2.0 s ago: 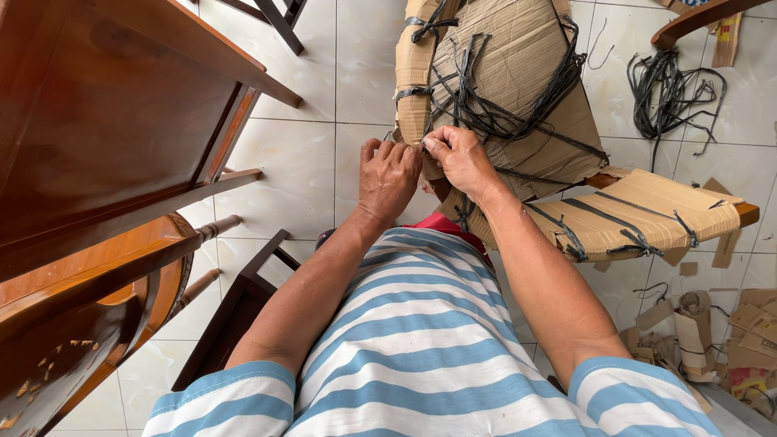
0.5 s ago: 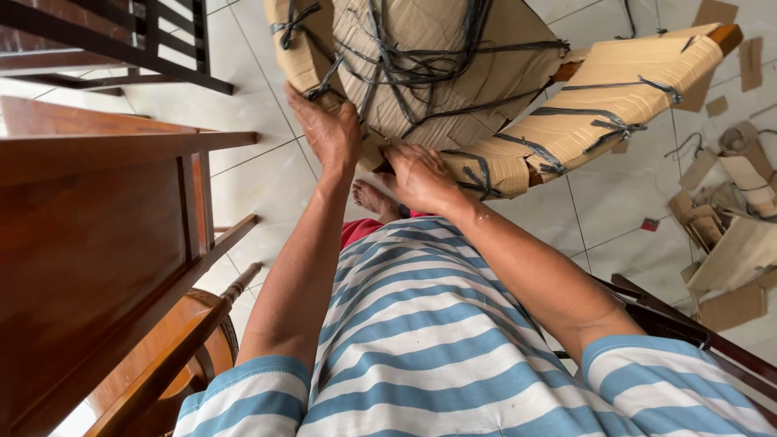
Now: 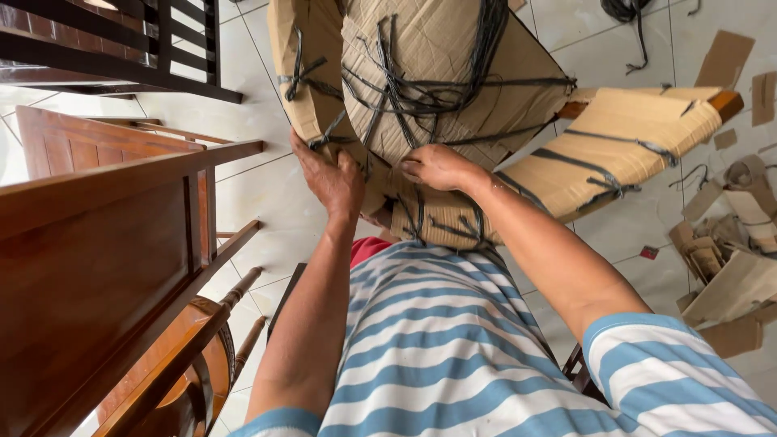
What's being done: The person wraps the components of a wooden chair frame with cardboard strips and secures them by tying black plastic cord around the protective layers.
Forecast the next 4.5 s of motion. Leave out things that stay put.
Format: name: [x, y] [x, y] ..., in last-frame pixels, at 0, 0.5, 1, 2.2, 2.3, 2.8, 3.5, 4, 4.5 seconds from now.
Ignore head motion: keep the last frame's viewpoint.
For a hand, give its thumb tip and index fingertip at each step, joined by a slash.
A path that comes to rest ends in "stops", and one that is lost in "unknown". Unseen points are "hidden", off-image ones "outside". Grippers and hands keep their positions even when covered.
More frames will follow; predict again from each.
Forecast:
black plastic cord piece: hidden hidden [432, 109] [472, 66] [466, 66] [491, 76] [496, 119] [407, 149] [344, 201]
left hand: [338, 153]/[285, 125] [341, 155]/[287, 126] [341, 151]/[288, 124] [349, 151]/[292, 126] [350, 153]/[291, 132] [338, 172]/[294, 155] [332, 175]/[321, 156] [434, 222]/[435, 178] [311, 166]/[333, 165]
right hand: [403, 163]/[403, 172] [432, 131]/[432, 129] [429, 129]/[430, 129] [498, 114]/[489, 108] [495, 116]/[485, 110] [505, 110]/[492, 106] [505, 136]/[489, 136] [426, 172]/[412, 179] [378, 215]/[377, 219]

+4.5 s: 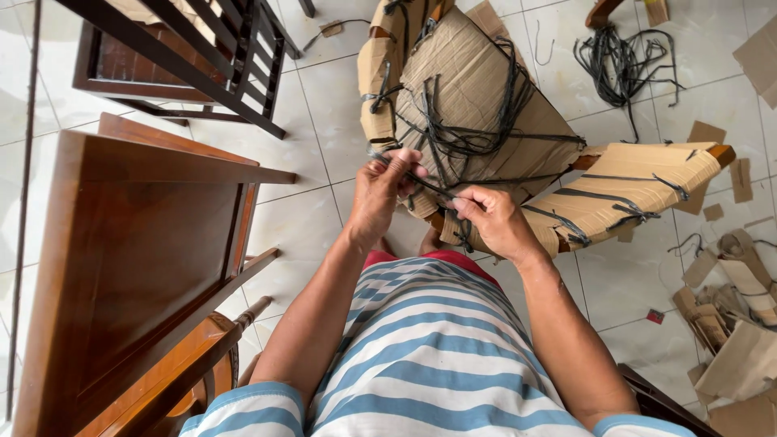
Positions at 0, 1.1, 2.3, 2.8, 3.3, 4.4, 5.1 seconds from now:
black plastic cord piece: [427, 185] [444, 165] [477, 141] [494, 162] [443, 155] hidden [384, 153]
left hand: [409, 149]/[421, 154] [362, 171]/[357, 183] [425, 137]/[418, 154] [450, 168]/[453, 155] [419, 150]/[418, 145] [319, 272]/[320, 277] [357, 136]/[363, 144]
right hand: [454, 199]/[451, 205] [531, 162]/[522, 163] [536, 139]/[532, 146] [544, 140]/[541, 120] [470, 163]/[462, 165] [454, 166]/[454, 162] [442, 159]/[447, 158]

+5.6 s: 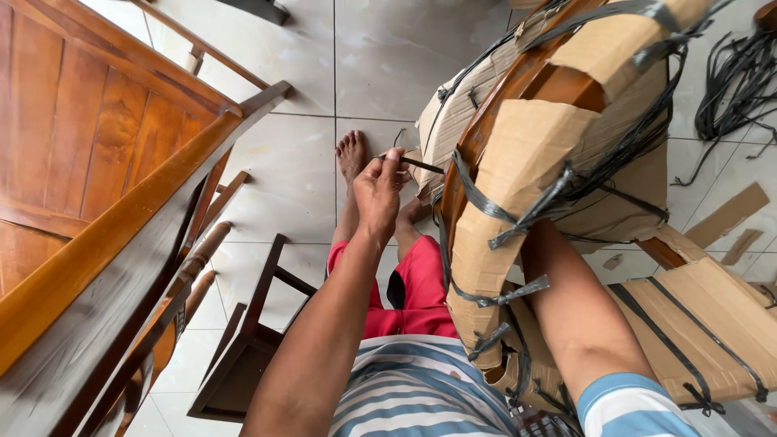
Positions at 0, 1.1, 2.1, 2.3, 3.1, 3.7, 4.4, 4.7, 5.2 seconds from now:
black plastic cord piece: [425, 166] [516, 262] [589, 360] [599, 379] [588, 371] [560, 289] [541, 337] [522, 330] [517, 314]
left hand: [394, 150]/[401, 151] [347, 286]/[359, 271] [526, 390]/[504, 381] [541, 406]/[501, 404] [605, 423]/[633, 349] [517, 292]/[516, 285] [538, 353]/[503, 362] [530, 337]/[495, 327] [537, 321]/[490, 331]
right hand: [494, 197]/[501, 204] [558, 264]/[547, 273] [679, 343]/[655, 333] [679, 356]/[665, 341] [539, 334]/[530, 337] [600, 367]/[608, 347] [586, 375]/[571, 339] [563, 338]/[556, 332] [511, 348]/[542, 317]

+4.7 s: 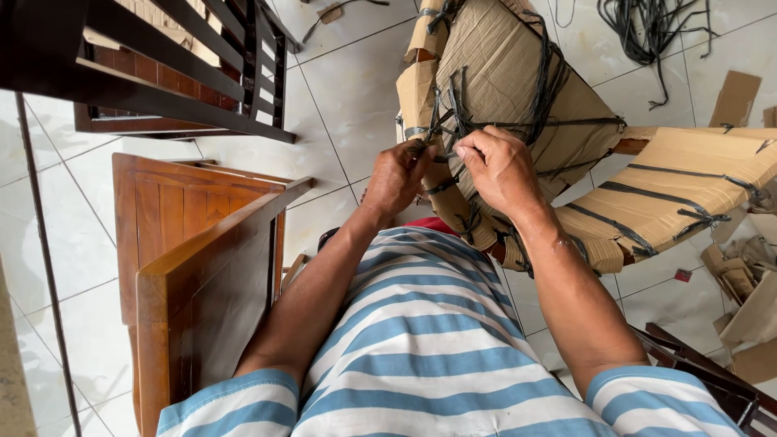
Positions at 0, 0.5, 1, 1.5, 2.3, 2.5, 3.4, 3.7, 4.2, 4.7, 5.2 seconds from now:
black plastic cord piece: [439, 157] [430, 148] [441, 152] [439, 159] [434, 170] [434, 168] [431, 168] [427, 171] [427, 161] [431, 161] [439, 158]
left hand: [439, 152]/[431, 167] [443, 147]/[434, 176] [435, 164]/[425, 150] [426, 174]/[423, 150] [439, 181]/[429, 179] [437, 182]/[431, 185] [430, 176]/[430, 167] [418, 183]/[424, 181] [416, 154]/[417, 176] [396, 156]/[400, 168] [404, 145]/[406, 163]
right hand: [462, 149]/[457, 149] [441, 170]/[432, 134] [441, 156]/[441, 152] [446, 169]/[442, 172] [441, 170]/[440, 173] [440, 166]/[442, 171] [440, 164]/[442, 169] [441, 165]/[442, 170] [441, 157]/[440, 161] [467, 152]/[466, 155] [483, 147]/[483, 154]

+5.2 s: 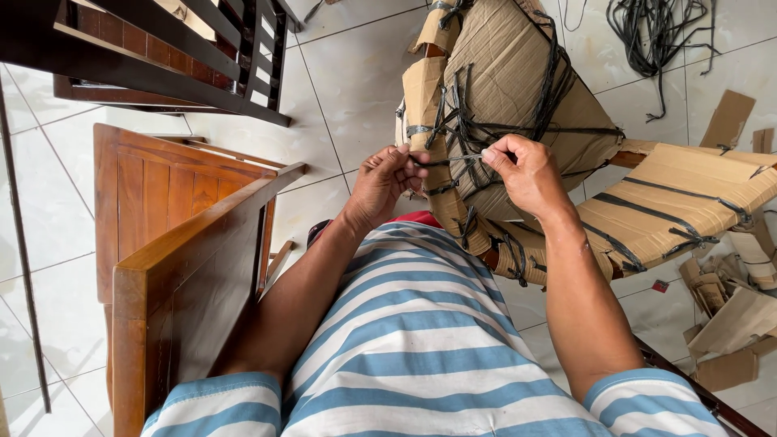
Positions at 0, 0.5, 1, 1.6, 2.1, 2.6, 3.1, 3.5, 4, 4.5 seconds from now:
black plastic cord piece: [443, 160] [422, 171] [445, 162] [467, 159] [450, 161] [450, 153] [438, 159] [428, 145] [438, 158] [436, 154]
left hand: [408, 145]/[408, 163] [410, 159]/[409, 173] [409, 163]/[408, 178] [426, 141]/[428, 160] [452, 171]/[448, 160] [446, 175]/[446, 171] [446, 164]/[448, 162] [440, 149]/[436, 166] [437, 176]/[429, 142] [434, 174]/[429, 138]
right hand: [488, 153]/[487, 160] [432, 169]/[438, 185] [495, 148]/[498, 159] [519, 152]/[525, 162] [457, 155]/[464, 166] [454, 147]/[450, 131] [444, 158]/[441, 158] [442, 164]/[444, 156] [441, 159]/[447, 157] [439, 157]/[441, 153]

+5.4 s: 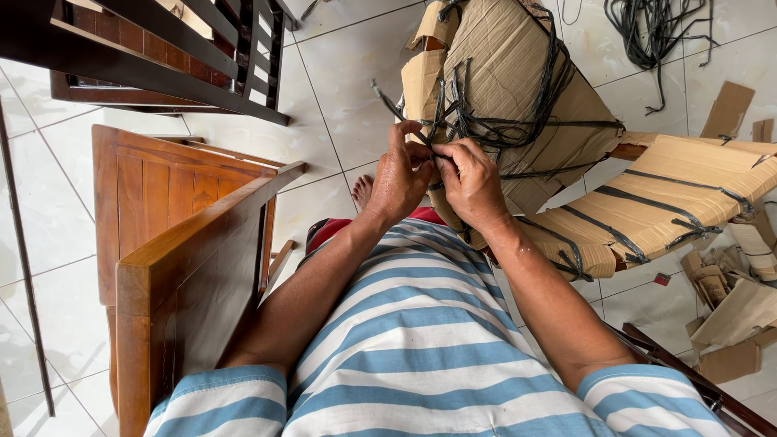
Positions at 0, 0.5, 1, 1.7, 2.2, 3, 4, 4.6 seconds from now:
black plastic cord piece: [425, 142] [427, 148] [427, 147] [428, 154] [434, 162] stops
left hand: [431, 167]/[422, 131] [425, 163]/[425, 134] [426, 163]/[429, 160] [436, 165]/[426, 170] [429, 174]/[420, 177] [423, 180]/[420, 176] [444, 85]/[418, 59] [449, 85]/[425, 57]
right hand: [440, 157]/[433, 149] [445, 159]/[432, 157] [438, 158]/[435, 162] [438, 156]/[436, 156] [452, 146]/[454, 151] [455, 146]/[455, 152] [514, 154]/[508, 153] [481, 132]/[476, 134]

